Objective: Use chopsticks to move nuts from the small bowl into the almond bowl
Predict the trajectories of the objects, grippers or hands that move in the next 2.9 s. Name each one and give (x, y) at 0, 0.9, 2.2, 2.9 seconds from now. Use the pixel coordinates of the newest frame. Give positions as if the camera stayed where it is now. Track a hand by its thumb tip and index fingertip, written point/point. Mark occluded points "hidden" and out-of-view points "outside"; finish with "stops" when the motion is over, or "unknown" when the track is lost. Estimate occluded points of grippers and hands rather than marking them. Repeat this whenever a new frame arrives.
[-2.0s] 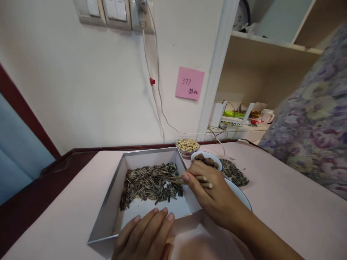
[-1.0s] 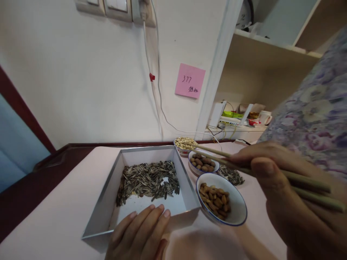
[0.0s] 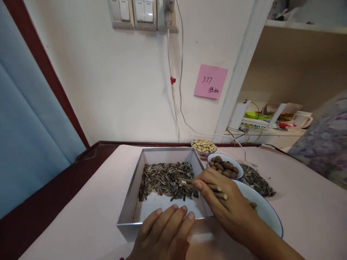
pair of wooden chopsticks: (202, 187) (203, 191) (334, 157) (220, 183)
right hand: (197, 180)/(198, 195) (196, 184)/(197, 198) (331, 147)/(313, 157) (213, 174)/(218, 191)

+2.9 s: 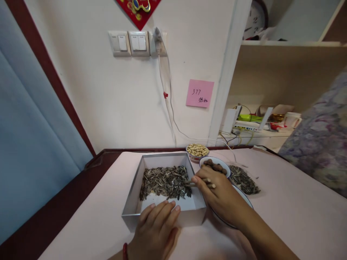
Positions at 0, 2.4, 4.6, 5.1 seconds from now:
pair of wooden chopsticks: (199, 183) (222, 176) hidden hidden
right hand: (194, 176)/(199, 189) (218, 175)/(214, 185) unknown

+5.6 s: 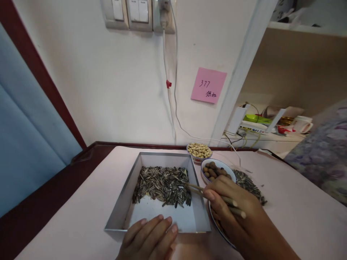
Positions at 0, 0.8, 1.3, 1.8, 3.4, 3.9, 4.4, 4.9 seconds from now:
pair of wooden chopsticks: (214, 196) (205, 192) (214, 199) (229, 211) (228, 205) (204, 198) (217, 199) hidden
right hand: (208, 190)/(205, 204) (202, 185)/(203, 201) unknown

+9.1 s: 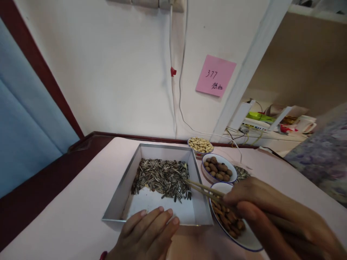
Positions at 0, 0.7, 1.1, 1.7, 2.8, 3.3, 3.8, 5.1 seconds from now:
pair of wooden chopsticks: (236, 204) (216, 203) (207, 200) (208, 201) (239, 203) (227, 201) (216, 199) (207, 186)
right hand: (232, 202)/(225, 213) (206, 195)/(212, 217) (199, 191)/(202, 209) (201, 194)/(206, 214) (233, 199)/(236, 220) unknown

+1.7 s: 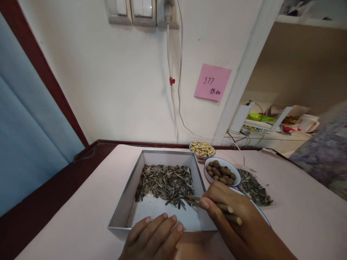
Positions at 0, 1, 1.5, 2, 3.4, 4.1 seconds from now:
pair of wooden chopsticks: (210, 206) (240, 207) (228, 205) (218, 204) (209, 190) (191, 195)
right hand: (203, 199)/(209, 219) (234, 202)/(239, 224) unknown

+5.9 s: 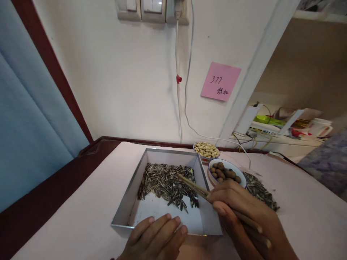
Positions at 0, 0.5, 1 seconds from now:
pair of wooden chopsticks: (218, 202) (233, 204) (252, 205)

